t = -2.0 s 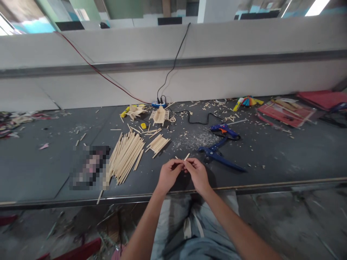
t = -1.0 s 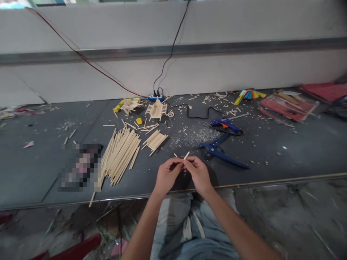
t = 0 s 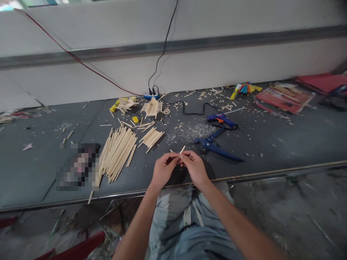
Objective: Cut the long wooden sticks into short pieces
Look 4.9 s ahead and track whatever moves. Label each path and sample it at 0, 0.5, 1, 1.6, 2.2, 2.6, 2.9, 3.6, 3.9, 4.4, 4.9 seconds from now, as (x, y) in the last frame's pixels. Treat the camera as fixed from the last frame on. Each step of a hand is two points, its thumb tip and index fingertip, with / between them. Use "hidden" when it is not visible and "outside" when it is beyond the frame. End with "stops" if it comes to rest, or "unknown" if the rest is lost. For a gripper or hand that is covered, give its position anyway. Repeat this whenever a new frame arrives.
short wooden stick: (182, 152) (181, 151) (181, 152) (180, 153) (179, 153) (180, 153) (180, 146) (176, 117) (176, 121) stops
left hand: (179, 159)/(180, 156) (178, 159)/(179, 155) (178, 160)/(179, 157) (177, 160)/(178, 157) (176, 160)/(178, 158) (176, 160)/(179, 158) (177, 153)/(178, 151) (174, 123)/(174, 121) (174, 126)/(175, 125) (173, 130)/(175, 124) (174, 131)/(175, 125)
right hand: (181, 155)/(180, 155) (180, 155)/(179, 155) (180, 156)/(180, 156) (179, 157)/(178, 156) (179, 157)/(178, 156) (180, 157)/(179, 157) (179, 150)/(178, 151) (175, 120)/(175, 121) (175, 122)/(175, 124) stops

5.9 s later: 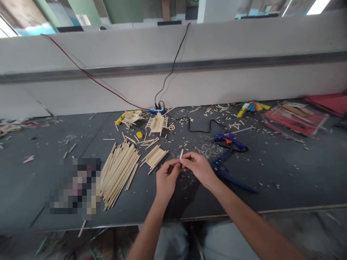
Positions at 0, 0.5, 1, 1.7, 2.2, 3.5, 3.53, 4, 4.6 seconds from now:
short wooden stick: (181, 156) (183, 163) (183, 162) (184, 163) (190, 166) (192, 167) stops
left hand: (180, 165)/(180, 161) (182, 172)/(183, 168) (182, 173)/(184, 170) (182, 173)/(183, 171) (185, 177)/(188, 172) (187, 176)/(189, 172) (187, 176)/(190, 172) stops
right hand: (181, 160)/(181, 160) (184, 165)/(183, 167) (183, 167)/(182, 168) (182, 167)/(182, 170) (186, 166)/(186, 170) (189, 170)/(188, 169) (189, 170)/(188, 169) (191, 171)/(189, 171) (191, 170)/(190, 172)

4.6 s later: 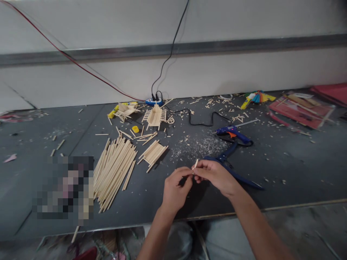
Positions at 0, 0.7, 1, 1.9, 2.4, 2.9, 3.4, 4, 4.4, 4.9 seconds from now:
left hand: (190, 177)/(194, 173) (192, 179)/(196, 175) (192, 179)/(195, 175) (190, 173)/(196, 183) (191, 175)/(193, 186) (196, 178)/(198, 188) (193, 176)/(195, 173) stops
right hand: (194, 170)/(193, 171) (193, 169)/(194, 172) (193, 169)/(194, 172) (192, 171)/(193, 176) (193, 173)/(192, 177) (196, 173)/(197, 178) (196, 169)/(197, 173) (193, 169)/(193, 173) stops

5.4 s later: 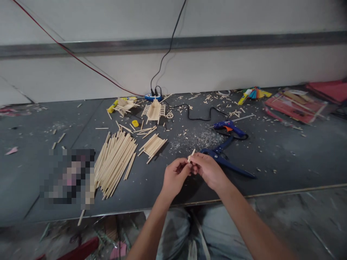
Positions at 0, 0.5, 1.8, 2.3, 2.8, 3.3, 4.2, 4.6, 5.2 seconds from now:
short wooden stick: (192, 155) (192, 155) (191, 155) (191, 156) (192, 156) (191, 157) (189, 161) (184, 154) (179, 151)
left hand: (191, 165)/(192, 164) (190, 165)/(191, 166) (189, 164)/(189, 161) (191, 168)/(191, 161) (190, 166)/(187, 162) (188, 165)/(182, 166) (189, 162)/(192, 160) (179, 157)/(183, 162) (176, 154)/(181, 161)
right hand: (191, 158)/(192, 163) (190, 159)/(190, 164) (189, 158)/(190, 161) (191, 161)/(191, 165) (192, 159)/(191, 164) (191, 159)/(189, 162) (193, 160)/(189, 164) (224, 159)/(218, 142) (236, 166)/(219, 145)

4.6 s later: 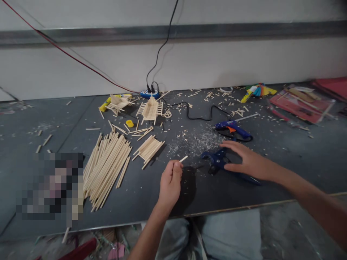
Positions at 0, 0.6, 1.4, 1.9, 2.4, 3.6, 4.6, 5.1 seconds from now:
short wooden stick: (183, 160) (178, 157) (173, 160) (175, 163) (177, 160) (181, 159) (193, 169) (195, 173)
blue cutting pliers: (223, 163) (222, 162) (194, 163) (193, 163) (194, 162) hidden (213, 160) (213, 160)
left hand: (178, 164)/(182, 169) (174, 161)/(179, 169) (172, 163)/(179, 169) (173, 164)/(179, 171) (174, 164)/(179, 172) (178, 162)/(183, 166) (181, 164)/(186, 170) (186, 169)/(189, 163)
right hand: (227, 166)/(221, 146) (240, 172)/(222, 148) (208, 175)/(198, 156) (206, 175)/(197, 158) (206, 173)/(199, 168) unknown

